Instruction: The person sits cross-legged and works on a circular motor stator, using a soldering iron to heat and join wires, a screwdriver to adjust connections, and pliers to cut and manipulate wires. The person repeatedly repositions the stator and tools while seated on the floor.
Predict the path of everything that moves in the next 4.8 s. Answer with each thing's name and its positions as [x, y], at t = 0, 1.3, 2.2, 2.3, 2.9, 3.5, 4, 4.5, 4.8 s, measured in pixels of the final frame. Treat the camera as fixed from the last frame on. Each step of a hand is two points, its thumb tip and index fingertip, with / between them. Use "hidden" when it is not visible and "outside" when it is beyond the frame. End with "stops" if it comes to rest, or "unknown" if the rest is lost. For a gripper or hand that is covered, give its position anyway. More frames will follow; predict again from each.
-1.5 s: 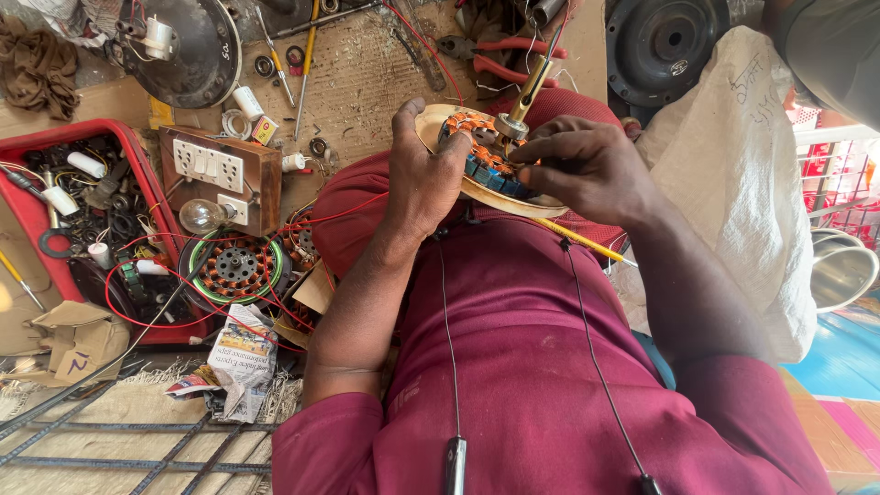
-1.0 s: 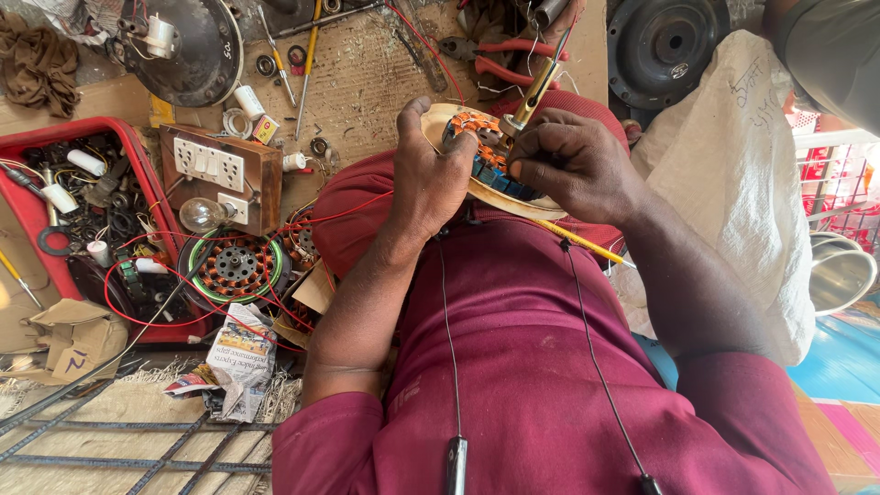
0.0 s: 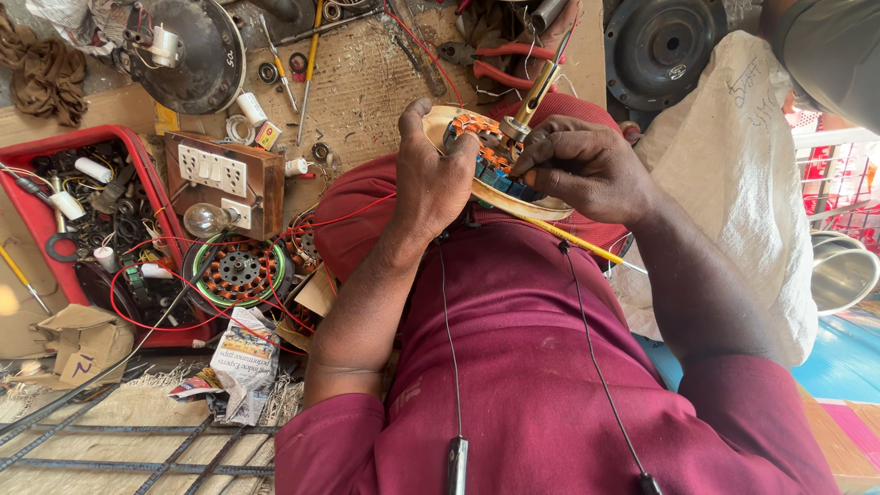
copper-wound stator in gold fan cover: [495, 158] [490, 158] [488, 160] [488, 159] [480, 159] [478, 157] [474, 148] [469, 152] [466, 152]
left hand: [466, 134]/[431, 100] [443, 146]/[422, 107] [437, 139]/[421, 109] [437, 139]/[421, 109] [434, 142]/[423, 101] [436, 142]/[420, 95] [436, 145]/[422, 71] [433, 140]/[424, 83] [431, 141]/[422, 80]
right hand: [534, 183]/[519, 171] [566, 179]/[565, 161] [568, 182]/[563, 165] [569, 182]/[558, 161] [554, 198]/[538, 191] [550, 212]/[536, 206] [548, 205]/[535, 199] [542, 216]/[522, 205] [541, 215]/[523, 202]

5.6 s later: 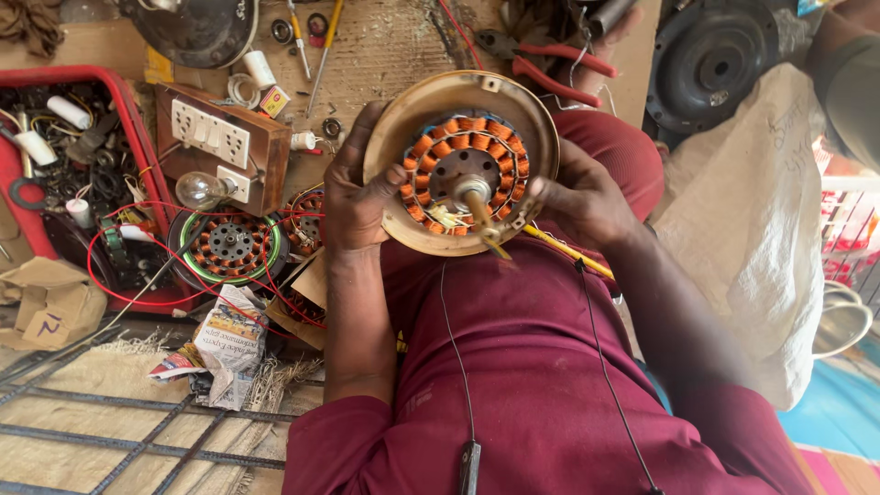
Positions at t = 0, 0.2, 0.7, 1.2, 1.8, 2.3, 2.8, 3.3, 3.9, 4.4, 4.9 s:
copper-wound stator in gold fan cover: [463, 169] [461, 165] [459, 160] [457, 154] [461, 158] [473, 167] [498, 180] [492, 178] [492, 153] [496, 171] [503, 173]
left hand: [402, 171]/[377, 106] [406, 168]/[389, 110] [405, 164]/[395, 114] [404, 152]/[394, 103] [421, 174]/[403, 110] [439, 196]/[420, 122] [474, 235]/[459, 157] [465, 221]/[449, 144] [449, 132]/[457, 90] [473, 136]/[455, 83] [494, 171]/[459, 93]
right hand: [535, 183]/[528, 139] [515, 178]/[503, 129] [515, 174]/[507, 128] [510, 162]/[504, 128] [517, 171]/[509, 131] [530, 174]/[520, 122] [538, 181]/[535, 123] [534, 176]/[527, 114] [539, 143]/[521, 109] [543, 149]/[514, 114] [592, 224]/[589, 211]

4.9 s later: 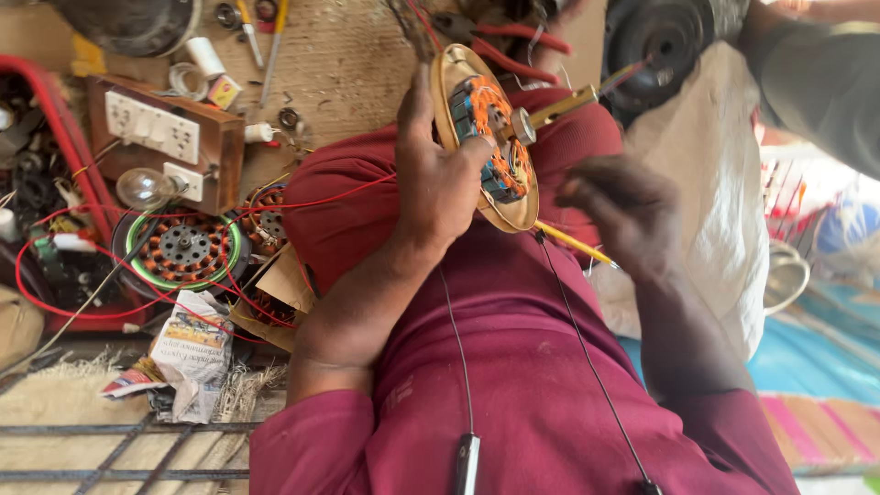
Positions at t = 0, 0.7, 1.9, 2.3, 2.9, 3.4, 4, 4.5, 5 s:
copper-wound stator in gold fan cover: [488, 138] [520, 154] [503, 162] [495, 165] [499, 167] [498, 165] stops
left hand: [479, 136]/[444, 56] [524, 184]/[488, 101] [516, 202]/[459, 122] [502, 211]/[441, 133] [510, 217]/[447, 144] stops
right hand: [576, 189]/[572, 177] [553, 229]/[551, 222] [538, 235]/[547, 233] [555, 232]/[549, 225] [537, 235]/[534, 230] [554, 236]/[547, 229] [535, 234]/[537, 233] [544, 235]/[534, 228] [531, 234]/[535, 231]

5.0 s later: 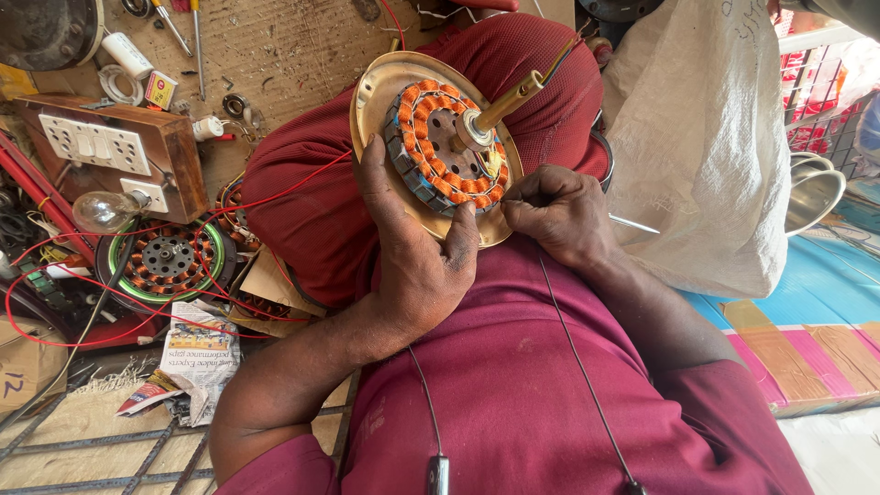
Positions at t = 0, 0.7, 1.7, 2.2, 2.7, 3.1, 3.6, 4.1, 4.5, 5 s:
copper-wound stator in gold fan cover: [440, 146] [439, 145] [424, 149] [425, 147] [421, 125] [422, 104] [424, 95] stops
left hand: [467, 206]/[374, 141] [465, 206]/[375, 139] [460, 214]/[369, 147] [458, 210]/[368, 143] [424, 142]/[368, 82] [405, 77]/[373, 52] [405, 57]/[388, 43] [402, 61]/[380, 43] stops
right hand: [507, 209]/[511, 203] [521, 209]/[515, 195] [521, 198]/[513, 185] [505, 191]/[500, 184] [506, 156]/[495, 149] [513, 125]/[498, 119] [491, 120]/[485, 95] [488, 112]/[488, 104] [492, 115]/[497, 108] [498, 110]/[490, 106]

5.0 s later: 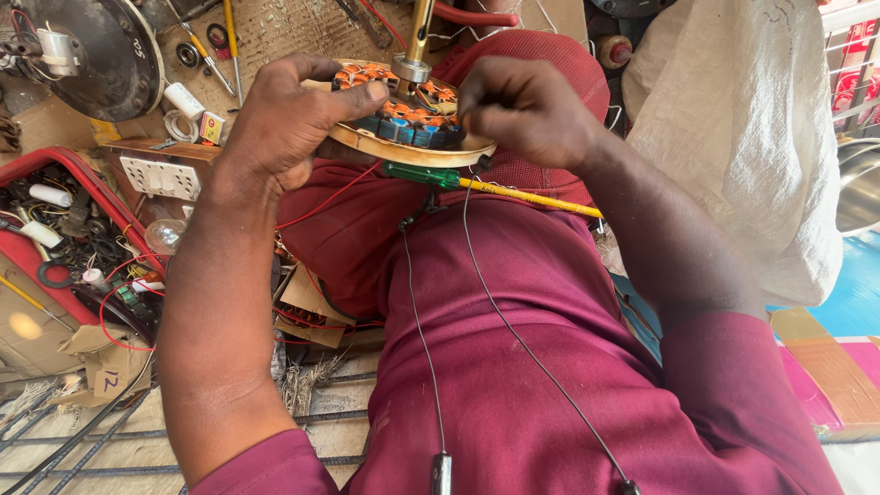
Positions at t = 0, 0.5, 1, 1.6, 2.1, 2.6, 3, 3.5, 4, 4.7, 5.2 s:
copper-wound stator in gold fan cover: [401, 115] [397, 112] [401, 111] [402, 114] [401, 115] [402, 117] [405, 118] [400, 119] [380, 157] [248, 118] [304, 65]
left hand: [376, 87]/[361, 70] [346, 86]/[345, 77] [348, 83]/[353, 79] [350, 92]/[347, 76] [352, 91]/[348, 78] [365, 109]/[349, 72] [374, 113]/[352, 75] [366, 109]/[350, 74] [359, 182]/[324, 116] [249, 140]/[205, 122] [322, 122]/[308, 112]
right hand: [474, 121]/[466, 117] [476, 111]/[464, 102] [476, 107]/[463, 100] [478, 117]/[465, 105] [457, 129]/[451, 109] [461, 119]/[454, 104] [474, 108]/[462, 95] [478, 210]/[504, 132] [565, 154]/[566, 118] [402, 86]/[402, 68] [389, 80]/[395, 65]

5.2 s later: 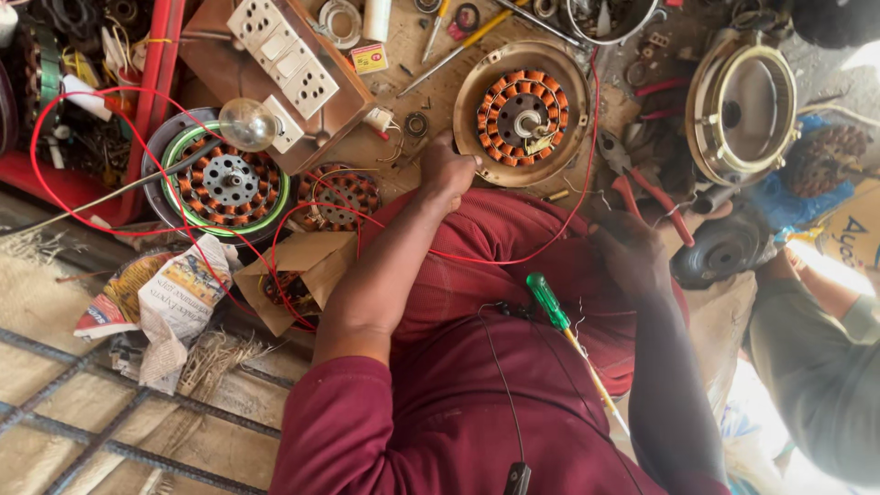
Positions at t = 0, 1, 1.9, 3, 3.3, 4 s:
red-handled pliers: [635, 182] [635, 182] [621, 190] [680, 243] [688, 237] [764, 302]
small yellow tester screwdriver: [439, 19] [434, 58] [436, 107] [428, 132] [414, 136] hidden
left hand: [476, 156]/[472, 134] [396, 74]/[398, 62] [458, 142]/[451, 131] [409, 148]/[408, 144] [395, 129]/[392, 120] [558, 88]/[566, 78]
right hand: [598, 230]/[598, 216] [663, 238]/[684, 223] [628, 235]/[647, 213] [713, 313]/[697, 294] [714, 310]/[697, 290] [759, 334]/[749, 308]

